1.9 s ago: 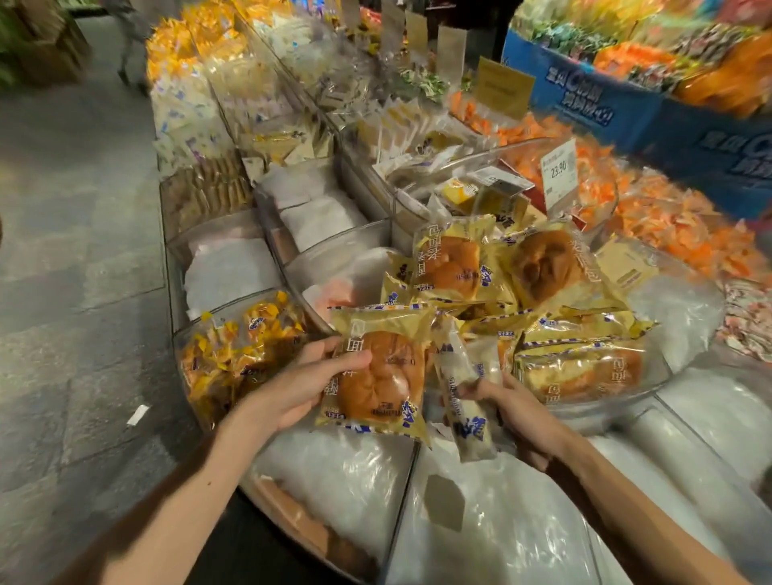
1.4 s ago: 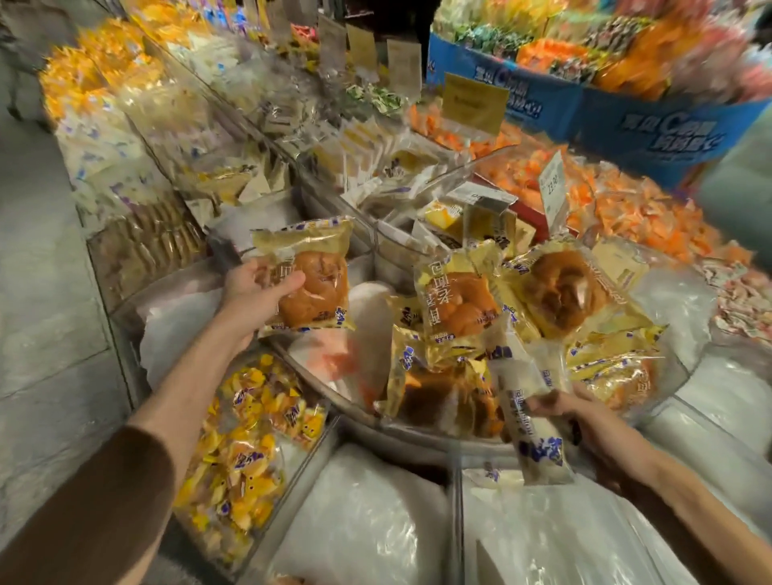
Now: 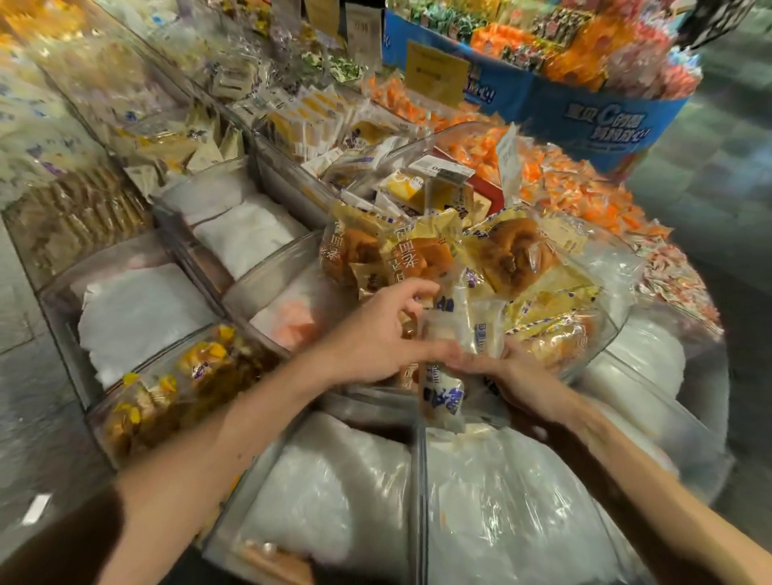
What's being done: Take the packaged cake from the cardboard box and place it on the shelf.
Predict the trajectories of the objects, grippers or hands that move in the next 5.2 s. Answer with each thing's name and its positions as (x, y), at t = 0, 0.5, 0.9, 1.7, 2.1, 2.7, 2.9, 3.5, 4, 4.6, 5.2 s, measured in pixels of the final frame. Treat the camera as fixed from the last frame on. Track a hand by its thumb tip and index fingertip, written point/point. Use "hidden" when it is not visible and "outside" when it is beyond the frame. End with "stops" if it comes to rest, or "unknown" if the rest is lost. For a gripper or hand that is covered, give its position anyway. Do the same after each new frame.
slim white and blue snack packet: (443, 359) (559, 381) (694, 410) (538, 433) (526, 426) (569, 450) (569, 450) (569, 450) hidden hidden hidden
slim white and blue snack packet: (485, 338) (589, 377) (660, 364) (593, 394) (602, 400) (553, 478) (529, 500) (467, 441) hidden hidden hidden
slim white and blue snack packet: hidden (608, 381) (682, 364) (621, 401) (630, 404) (572, 456) (554, 475) (576, 440) (541, 441) (518, 426) (510, 440)
left hand: (462, 349)/(445, 291) (533, 340)/(522, 327) (617, 398)/(604, 381) (499, 438)/(491, 432) (490, 452)/(488, 434) (536, 497)/(543, 436) (532, 511)/(519, 466) (458, 446)/(446, 429) (527, 442)/(510, 396) (508, 434)/(504, 422) (500, 458)/(497, 453)
right hand: (447, 361)/(439, 345) (567, 415)/(546, 400) (657, 400)/(663, 399) (596, 424)/(582, 412) (607, 430)/(595, 416) (585, 507)/(578, 496) (565, 528)/(551, 515) (566, 449)/(559, 445) (553, 469)/(543, 434) (542, 433)/(541, 416) (542, 453)/(529, 442)

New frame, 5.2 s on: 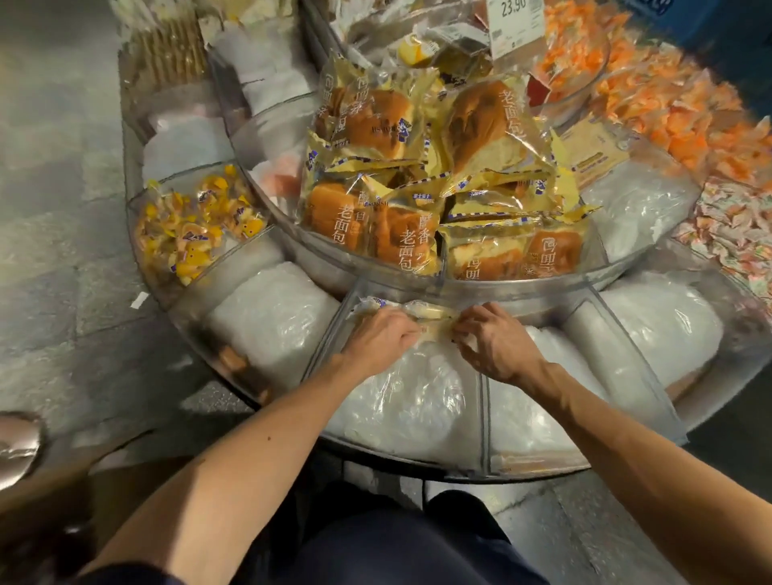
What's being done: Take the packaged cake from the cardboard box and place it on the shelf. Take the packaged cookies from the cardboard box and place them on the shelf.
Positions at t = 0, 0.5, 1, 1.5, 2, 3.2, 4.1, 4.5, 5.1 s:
clear packet of biscuit sticks: hidden hidden hidden hidden hidden (15, 368) (450, 350) (390, 306) (395, 309)
clear packet of biscuit sticks: hidden hidden hidden hidden hidden (165, 349) (545, 359) (526, 353) (524, 347)
pale cake in blue-marked wrapper: hidden hidden hidden hidden hidden (170, 403) (501, 395) (470, 385) (467, 377)
pale cake in blue-marked wrapper: hidden hidden hidden hidden hidden hidden (524, 398) (493, 393) (488, 386)
left hand: (414, 335)/(417, 334) (58, 544)/(70, 547) outside outside outside (19, 431)/(7, 409) (447, 385)/(446, 365) (383, 319)/(378, 317) (384, 300)/(386, 274)
right hand: (459, 348)/(455, 338) (172, 513)/(187, 501) outside/(73, 576) outside/(98, 565) outside/(69, 554) (164, 389)/(162, 391) (500, 364)/(491, 370) (478, 365)/(470, 358) (468, 354)/(467, 353)

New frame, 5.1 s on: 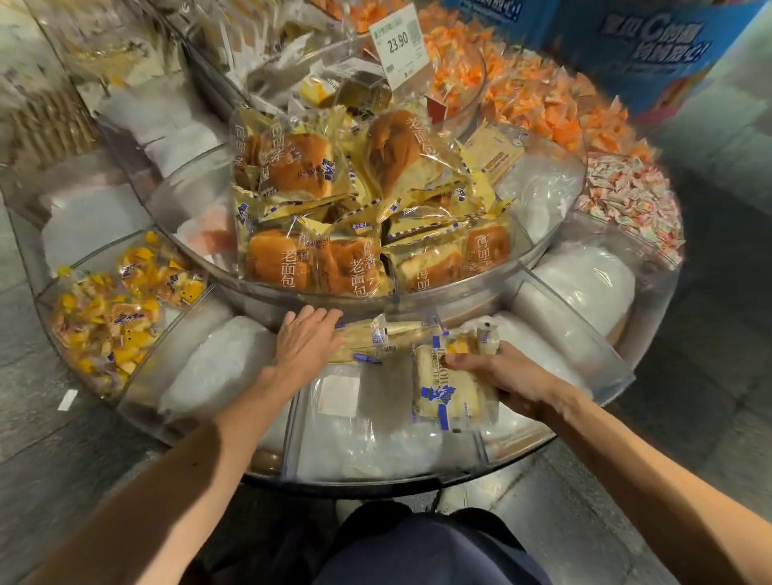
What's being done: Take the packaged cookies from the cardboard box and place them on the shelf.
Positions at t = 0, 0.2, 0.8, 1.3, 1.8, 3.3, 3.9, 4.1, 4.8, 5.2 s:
clear packet of biscuit sticks: (485, 341) (476, 338) (420, 351) (388, 322) (384, 329) (393, 324) (399, 324) (400, 325) (407, 325) (407, 325)
pale cake in blue-marked wrapper: (444, 384) (434, 381) (355, 388) (321, 384) (312, 375) (295, 368) (405, 344) (470, 354) (551, 361) (496, 331)
pale cake in blue-marked wrapper: (464, 386) (456, 383) (371, 387) (346, 381) (338, 370) (313, 370) (460, 349) (527, 341) (588, 310) (578, 295)
left hand: (345, 332)/(340, 306) (376, 326)/(365, 316) (355, 389)/(348, 374) (323, 385)/(319, 369) (312, 376)/(313, 362) (290, 371)/(296, 354) (413, 348)/(406, 318) (492, 350)/(463, 321) (537, 343)/(530, 348) (478, 330)/(476, 332)
right hand: (440, 363)/(437, 361) (436, 347)/(436, 358) (404, 354)/(402, 350) (384, 314)/(377, 292) (411, 340)/(392, 318) (401, 333)/(400, 312) (454, 344)/(451, 330) (492, 348)/(492, 333) (557, 328)/(545, 318) (550, 297)/(567, 292)

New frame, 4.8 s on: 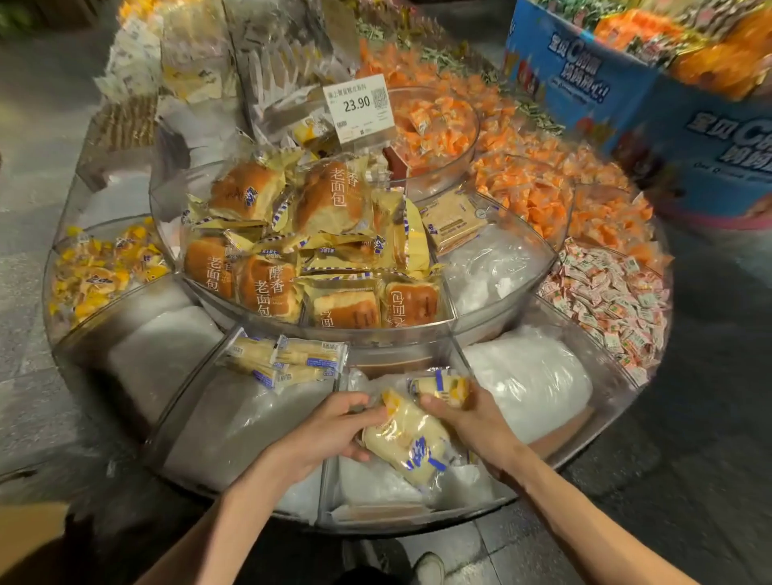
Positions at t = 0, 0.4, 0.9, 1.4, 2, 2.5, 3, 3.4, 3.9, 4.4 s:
pale cake in blue-marked wrapper: (408, 437) (391, 390) (394, 388) (382, 391) stops
pale cake in blue-marked wrapper: (442, 393) (463, 380) (465, 375) (460, 379) (403, 402) (390, 428) (384, 430) (376, 427) stops
left hand: (390, 412)/(393, 415) (368, 383)/(369, 385) (389, 384)/(376, 390) (359, 420)/(364, 410) (382, 415)/(363, 396) (350, 418)/(361, 409) (361, 403)/(360, 416) (7, 507)/(13, 527) outside outside
right hand: (416, 402)/(427, 391) (449, 372)/(469, 373) (459, 368)/(470, 363) (453, 366)/(461, 362) (416, 401)/(420, 403) (398, 425)/(413, 433) (407, 408)/(420, 399) (129, 499)/(134, 501) outside outside

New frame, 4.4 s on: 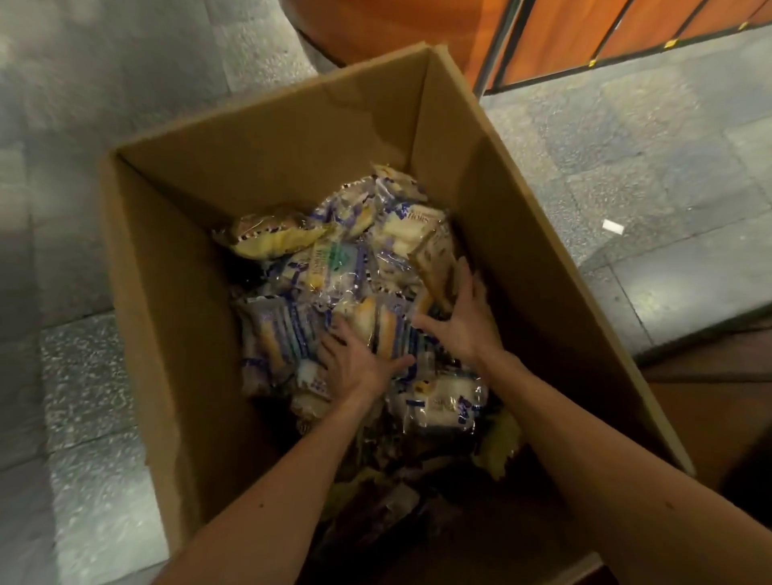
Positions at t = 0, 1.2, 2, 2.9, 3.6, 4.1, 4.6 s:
pale cake in blue-marked wrapper: hidden (420, 348) hidden hidden hidden hidden outside
brown and blue snack packet: (437, 263) (479, 307) hidden hidden hidden hidden hidden
left hand: (417, 354)/(334, 312) (458, 367)/(436, 373) unknown
right hand: (408, 317)/(461, 258) (465, 351)/(468, 324) unknown

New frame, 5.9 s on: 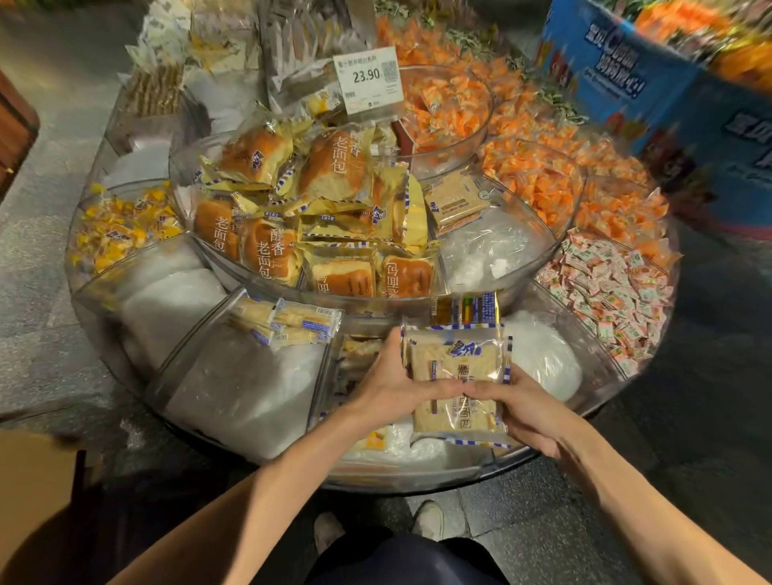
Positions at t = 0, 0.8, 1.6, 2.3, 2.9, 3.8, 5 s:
square toast slice packet: (457, 385) (449, 274) (479, 231) (477, 232) (500, 214) stops
square toast slice packet: hidden (513, 309) (602, 236) (590, 222) (610, 207) (565, 181) (458, 202)
brown and blue snack packet: (466, 312) (532, 253) (607, 194) (589, 177) (612, 156) (594, 145) (591, 161)
cake packet with green label: hidden hidden hidden hidden hidden (608, 178) (576, 203)
left hand: (471, 381)/(427, 337) (445, 264)/(442, 258) (484, 214)/(436, 231) (469, 250)/(458, 244) (565, 199)/(537, 208) (552, 176)/(541, 178) (445, 182)/(423, 180)
right hand: (467, 390)/(461, 366) (535, 325)/(498, 306) (620, 240)/(596, 246) (606, 224)/(579, 230) (648, 210)/(588, 223) (646, 137)/(560, 175) (595, 196)/(568, 204)

